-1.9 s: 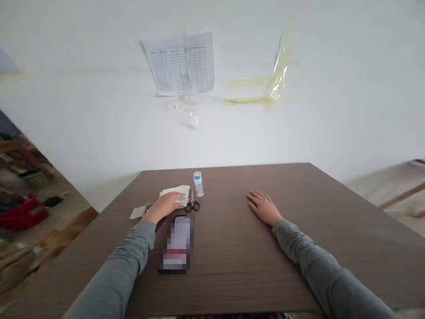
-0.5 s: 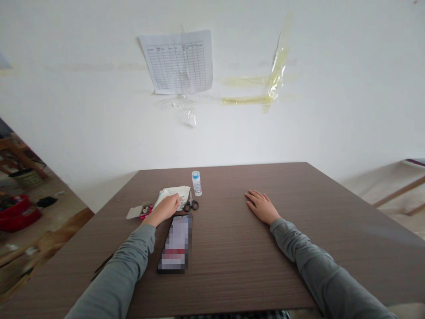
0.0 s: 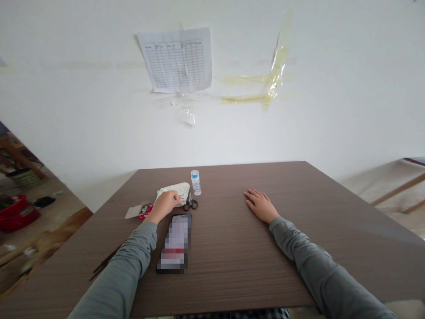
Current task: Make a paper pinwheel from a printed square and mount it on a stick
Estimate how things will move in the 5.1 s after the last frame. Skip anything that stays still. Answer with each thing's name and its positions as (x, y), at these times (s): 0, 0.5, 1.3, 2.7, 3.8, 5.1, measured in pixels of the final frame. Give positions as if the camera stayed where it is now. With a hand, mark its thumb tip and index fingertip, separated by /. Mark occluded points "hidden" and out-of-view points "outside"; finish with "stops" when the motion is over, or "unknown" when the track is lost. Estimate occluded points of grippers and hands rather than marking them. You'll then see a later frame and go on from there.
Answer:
printed paper square: (175, 191) (187, 200) (210, 216) (221, 226) (226, 227) (222, 223)
right hand: (247, 201)/(242, 194) (247, 201)/(242, 194) (248, 201)/(242, 195) (231, 237)/(220, 222) (233, 232)/(221, 219) (239, 230)/(239, 234)

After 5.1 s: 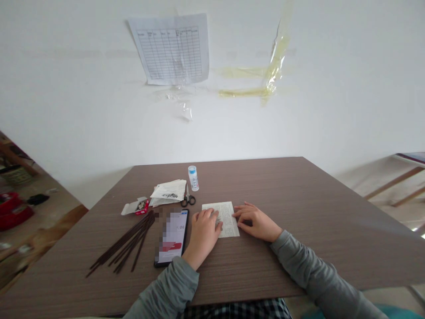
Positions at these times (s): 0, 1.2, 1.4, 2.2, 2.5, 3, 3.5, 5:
printed paper square: (220, 219) (224, 224) (224, 223) (225, 213) stops
left hand: (216, 221)/(219, 214) (216, 235)/(217, 224) (219, 237)/(217, 224) (212, 221)/(215, 223) (207, 215)/(214, 210) (209, 217)/(217, 216) (207, 219)/(216, 215) (204, 220)/(210, 225)
right hand: (237, 225)/(237, 229) (238, 229)/(231, 223) (238, 225)/(231, 223) (246, 217)/(234, 218) (241, 215)/(232, 207) (235, 217)/(225, 213) (237, 216)/(228, 214) (242, 219)/(231, 215)

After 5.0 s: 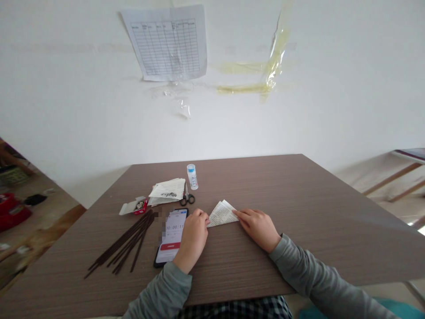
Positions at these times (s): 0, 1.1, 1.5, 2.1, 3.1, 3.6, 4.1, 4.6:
left hand: (203, 219)/(209, 225) (205, 222)/(215, 219) (207, 220)/(214, 219) (207, 221)/(214, 218) (211, 219)/(214, 226) (211, 219)/(221, 217) (217, 218)/(223, 213) (219, 221)/(223, 213)
right hand: (241, 217)/(230, 214) (238, 217)/(229, 213) (238, 216)/(230, 213) (238, 217)/(231, 216) (239, 217)/(232, 217) (239, 217)/(232, 217) (234, 218)/(229, 220) (225, 220)/(230, 216)

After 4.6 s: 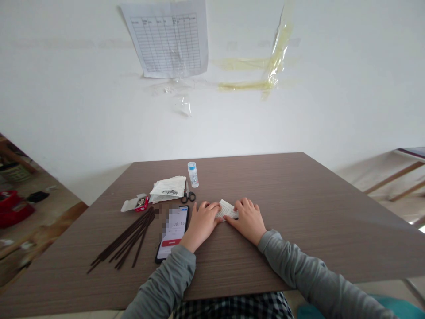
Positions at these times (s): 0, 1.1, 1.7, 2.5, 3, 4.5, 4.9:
left hand: (219, 218)/(223, 210) (217, 219)/(222, 210) (216, 219)/(222, 210) (221, 219)/(223, 211) (211, 221)/(218, 212) (218, 218)/(222, 209) (217, 219)/(221, 208)
right hand: (224, 217)/(230, 213) (241, 216)/(239, 203) (249, 216)/(241, 205) (225, 219)/(219, 207) (225, 221)/(219, 207) (228, 220)/(221, 207) (233, 221)/(225, 206)

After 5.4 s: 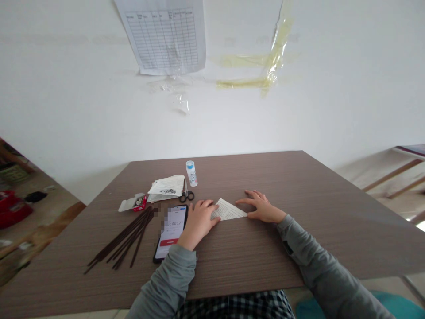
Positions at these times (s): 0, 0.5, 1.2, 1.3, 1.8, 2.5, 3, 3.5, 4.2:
left hand: (216, 218)/(219, 207) (216, 218)/(219, 207) (220, 219)/(219, 209) (219, 220)/(219, 209) (208, 222)/(216, 210) (196, 224)/(214, 214) (210, 216)/(213, 213) (217, 219)/(213, 213) (206, 221)/(213, 213)
right hand: (246, 217)/(234, 203) (236, 210)/(231, 209) (224, 218)/(228, 209) (224, 218)/(228, 209) (225, 217)/(228, 209) (227, 217)/(229, 208) (227, 218)/(228, 208) (225, 219)/(228, 208) (237, 216)/(230, 207)

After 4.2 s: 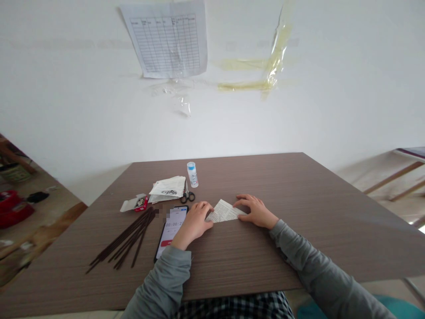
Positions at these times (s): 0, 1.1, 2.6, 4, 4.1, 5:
right hand: (238, 218)/(231, 208) (239, 215)/(236, 213) (237, 213)/(232, 208) (237, 209)/(235, 212) (237, 207)/(235, 212) (233, 216)/(240, 221)

